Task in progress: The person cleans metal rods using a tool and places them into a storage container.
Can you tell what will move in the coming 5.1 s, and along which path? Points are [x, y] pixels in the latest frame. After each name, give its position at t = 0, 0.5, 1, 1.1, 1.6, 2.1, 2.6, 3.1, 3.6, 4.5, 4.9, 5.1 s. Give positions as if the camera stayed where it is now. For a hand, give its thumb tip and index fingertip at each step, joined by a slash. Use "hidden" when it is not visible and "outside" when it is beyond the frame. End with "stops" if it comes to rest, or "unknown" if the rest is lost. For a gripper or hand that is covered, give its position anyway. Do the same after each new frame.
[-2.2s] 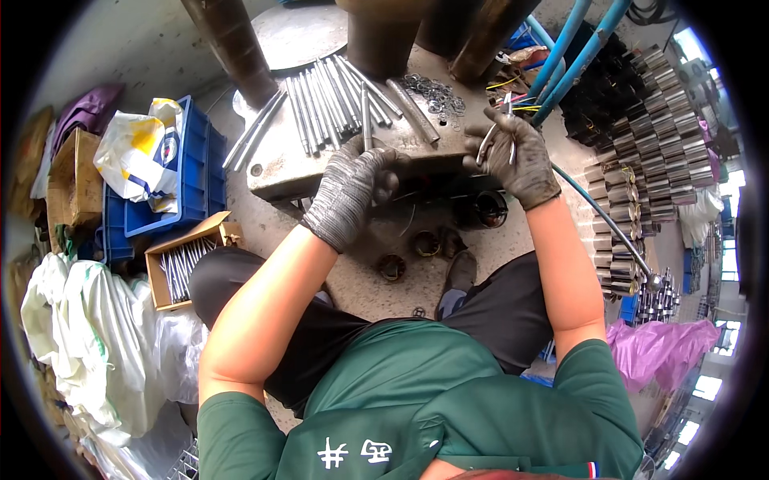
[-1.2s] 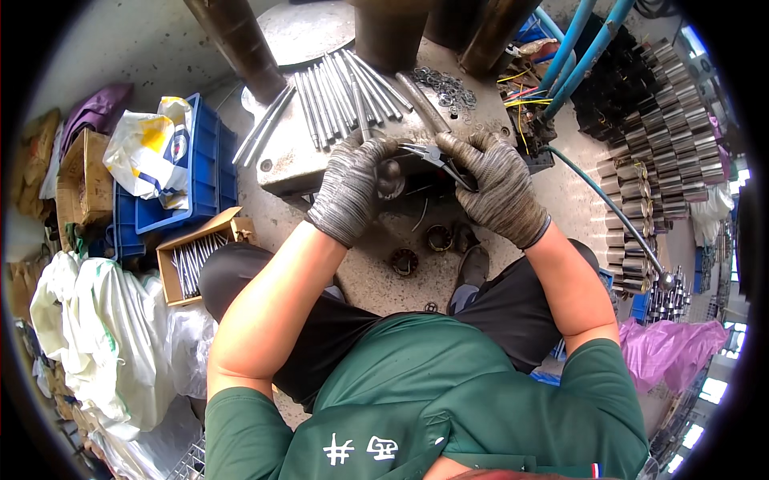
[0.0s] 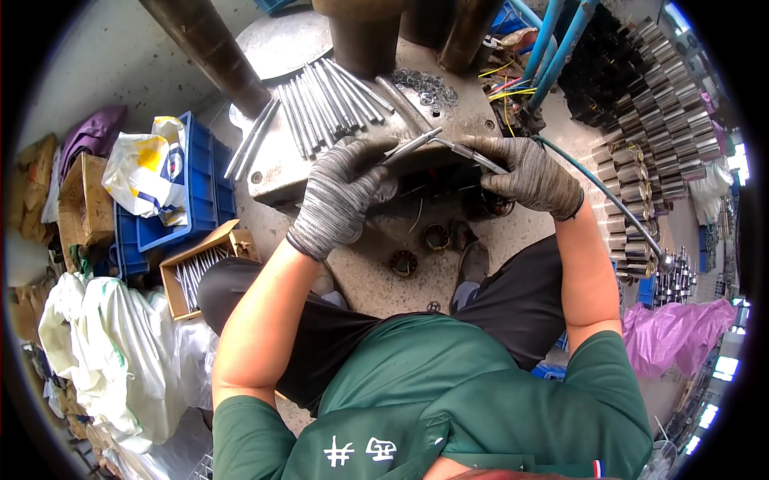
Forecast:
metal pliers: [471, 155] [450, 183] [451, 184] [449, 182] [467, 136] [476, 131] [503, 113] [493, 115] [486, 118] [483, 132] [472, 133] [469, 132]
silver metal rod: [400, 154] [411, 170] [414, 174] [407, 180] [281, 109] [260, 118] [264, 147] stops
silver metal rod: [292, 122] [292, 122] [292, 122] [292, 122] [292, 122] [292, 122] [292, 122] [292, 122] [265, 136] [357, 140] [404, 140] [406, 142]
left hand: [382, 171]/[393, 145] [398, 174]/[409, 165] [400, 169]/[416, 169] [400, 168]/[421, 170] [286, 121]/[284, 104] [267, 133]/[264, 119] [309, 160]/[296, 138] [305, 186]/[308, 176] [263, 137]/[249, 133] [386, 161]/[384, 154] [425, 167]/[424, 162] [425, 170]/[426, 167]
right hand: [491, 186]/[461, 144] [471, 209]/[438, 167] [475, 207]/[438, 164] [469, 207]/[437, 163] [474, 166]/[451, 136] [480, 158]/[461, 129] [492, 139]/[488, 119] [487, 136]/[486, 117] [485, 134]/[482, 117] [448, 160]/[449, 152] [440, 160]/[444, 145] [439, 161]/[443, 143]

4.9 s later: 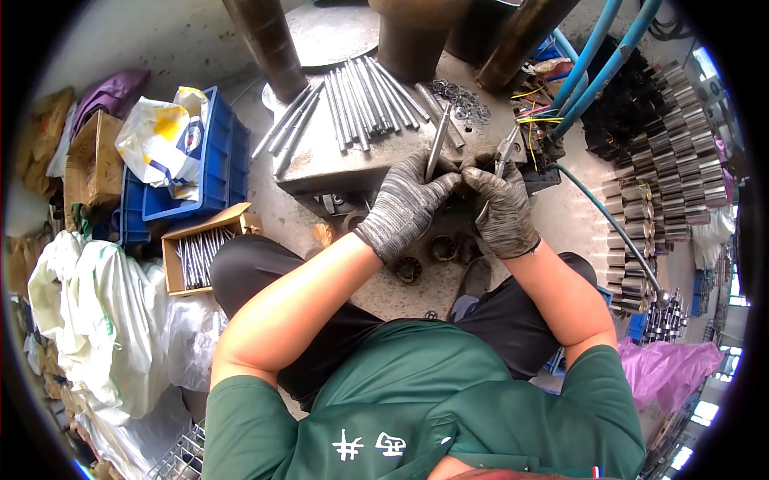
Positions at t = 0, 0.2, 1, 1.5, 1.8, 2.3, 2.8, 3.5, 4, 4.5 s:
metal pliers: [503, 154] [501, 152] [456, 174] [448, 174] [493, 148] [507, 160] [489, 181] [456, 200] [451, 202] [494, 158]
silver metal rod: [436, 149] [437, 151] [379, 135] [387, 136] [414, 138] [431, 155] [446, 168] [445, 171] [435, 157] [418, 118]
left hand: [454, 178]/[452, 173] [453, 182]/[453, 178] [402, 153]/[397, 155] [408, 157]/[404, 160] [395, 163]/[408, 160] [403, 175]/[406, 156] [408, 176]/[421, 166] [408, 185]/[427, 172] [400, 169]/[420, 156] [394, 152]/[404, 126]
right hand: [470, 174]/[475, 160] [468, 175]/[475, 159] [484, 193]/[462, 153] [478, 189]/[456, 153] [496, 166]/[488, 132] [514, 184]/[503, 148] [498, 206]/[481, 171] [470, 221]/[449, 187] [463, 232]/[445, 195] [504, 170]/[500, 152]

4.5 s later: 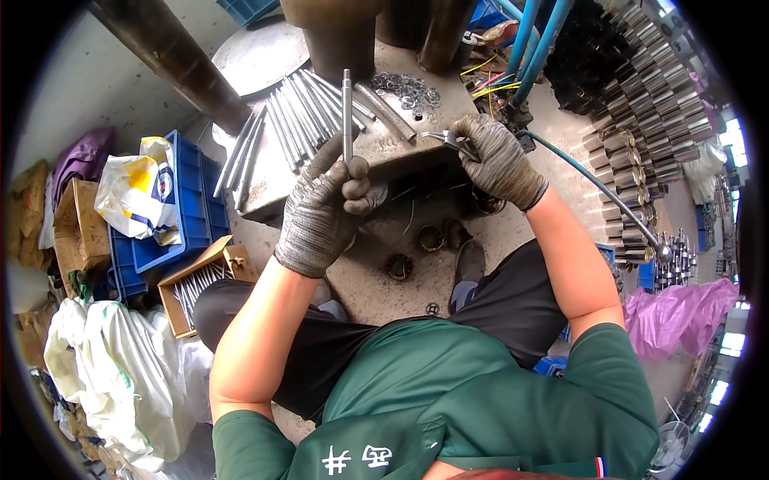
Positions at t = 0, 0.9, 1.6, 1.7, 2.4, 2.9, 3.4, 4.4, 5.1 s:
metal pliers: [452, 142] [461, 123] [473, 144] [457, 147] [475, 117] [457, 133] [447, 134] [410, 169] [410, 170]
silver metal rod: [347, 125] [341, 136] [346, 148] [348, 149] [362, 144] [394, 140] [372, 136] [331, 143] [337, 141]
left hand: [339, 162]/[347, 133] [345, 176]/[364, 149] [354, 180]/[367, 157] [359, 176]/[371, 155] [375, 166]/[383, 156] [417, 168]/[417, 159] [393, 159]/[394, 158] [356, 156]/[356, 153] [365, 161]/[363, 160]
right hand: [466, 150]/[457, 133] [454, 132]/[458, 123] [475, 159]/[473, 145] [463, 155]/[463, 142] [452, 129]/[460, 123] [429, 167]/[432, 155] [444, 144]/[446, 134] [441, 181]/[407, 146] [442, 176]/[409, 147]

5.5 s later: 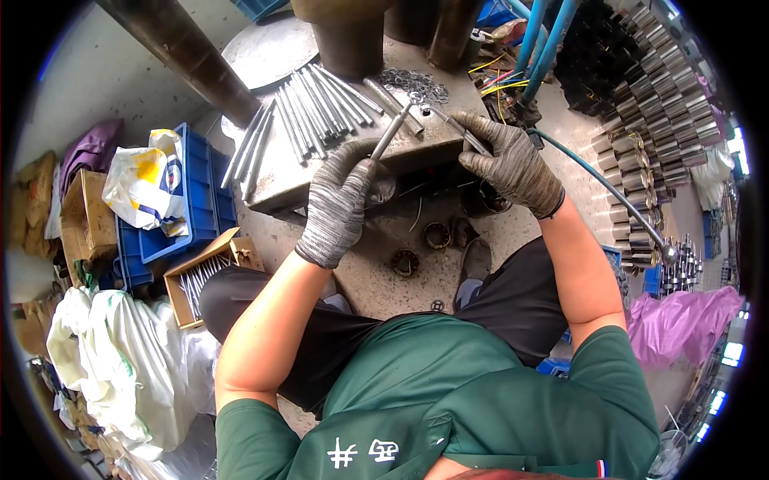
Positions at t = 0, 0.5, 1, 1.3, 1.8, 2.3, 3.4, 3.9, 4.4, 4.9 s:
metal pliers: [465, 133] [465, 159] [447, 183] [445, 184] [446, 186] [445, 187] [471, 123] [487, 112] [479, 116] [450, 139]
silver metal rod: [384, 142] [397, 163] [405, 176] [405, 179] [406, 182] [400, 191] [257, 131] [262, 157] stops
silver metal rod: [290, 130] [290, 130] [290, 130] [290, 130] [290, 130] [290, 130] [290, 130] [289, 136] [289, 176] [313, 160]
left hand: [370, 159]/[380, 143] [376, 177]/[384, 155] [398, 175]/[408, 170] [397, 179]/[406, 174] [397, 177]/[406, 184] [387, 178]/[406, 184] [265, 142]/[256, 130] [318, 184]/[299, 162] [281, 172]/[293, 167] [323, 174]/[328, 152]
right hand: [468, 158]/[454, 114] [481, 182]/[457, 143] [468, 205]/[434, 170] [466, 206]/[432, 172] [467, 208]/[431, 175] [464, 207]/[428, 172] [471, 150]/[456, 127] [478, 136]/[474, 118] [479, 133]/[476, 113] [463, 140]/[466, 133]

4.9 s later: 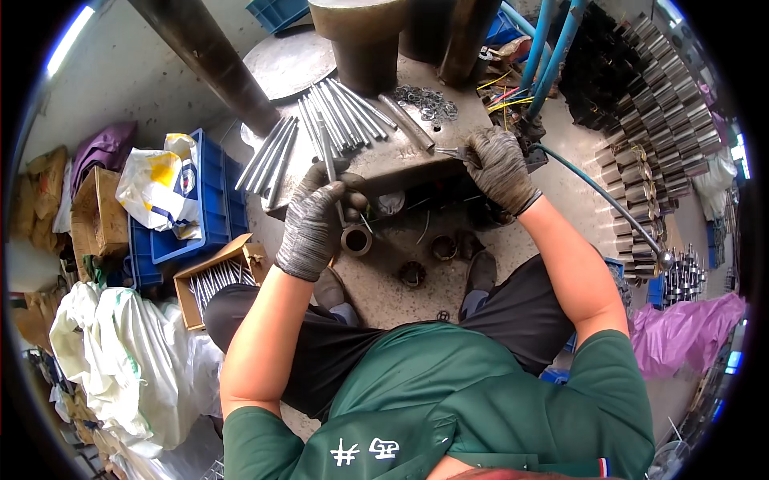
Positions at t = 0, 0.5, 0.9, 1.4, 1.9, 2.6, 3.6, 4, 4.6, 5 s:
metal pliers: [458, 154] [481, 139] [453, 148] [434, 155] [421, 174] [461, 144] [466, 167] [440, 192] [429, 199] [425, 165]
silver metal rod: [330, 170] [363, 177] [390, 162] [363, 149] [348, 153] [394, 159] [398, 174] [412, 178] [406, 171] [387, 134]
left hand: [340, 184]/[344, 164] [375, 189]/[378, 183] [419, 182]/[413, 178] [386, 165]/[387, 168] [377, 164]/[372, 168] [384, 182]/[387, 173] [377, 185]/[389, 178] [389, 187]/[403, 179] [374, 198]/[394, 177] [363, 156]/[389, 129]
right hand: [470, 155]/[473, 148] [462, 156]/[467, 148] [427, 180]/[428, 168] [437, 196]/[425, 151] [453, 187]/[422, 154] [467, 165]/[457, 131] [479, 192]/[460, 160] [456, 213]/[434, 179] [444, 219]/[419, 185] [440, 193]/[417, 159]

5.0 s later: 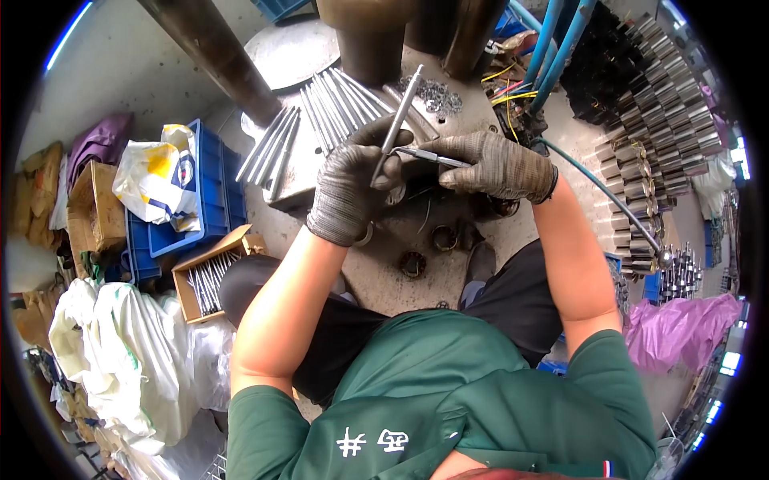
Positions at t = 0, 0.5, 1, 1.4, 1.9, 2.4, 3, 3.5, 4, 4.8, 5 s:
metal pliers: [433, 157] [457, 150] [468, 107] [449, 86] [464, 77] [455, 100] [466, 83] [469, 88] [466, 118] [456, 124] [451, 115]
silver metal rod: [396, 125] [431, 110] [375, 97] [373, 98] [391, 96] [373, 102] [371, 110] [380, 112] [416, 129] [390, 126] [374, 119]
left hand: [372, 147]/[398, 120] [421, 146]/[424, 114] [386, 122]/[386, 102] [370, 117]/[384, 95] [384, 116]/[405, 118] [379, 121]/[395, 106] [382, 131]/[388, 112] [393, 137]/[398, 117] [436, 149]/[433, 145] [414, 149]/[412, 144] [394, 140]/[396, 135]
right hand: [447, 185]/[424, 151] [471, 177]/[447, 155] [469, 116]/[471, 101] [454, 100]/[453, 82] [459, 97]/[462, 88] [457, 113]/[459, 95] [465, 109]/[466, 92] [466, 110]/[464, 95] [445, 152]/[443, 125] [441, 147]/[449, 115] [450, 155]/[450, 110]

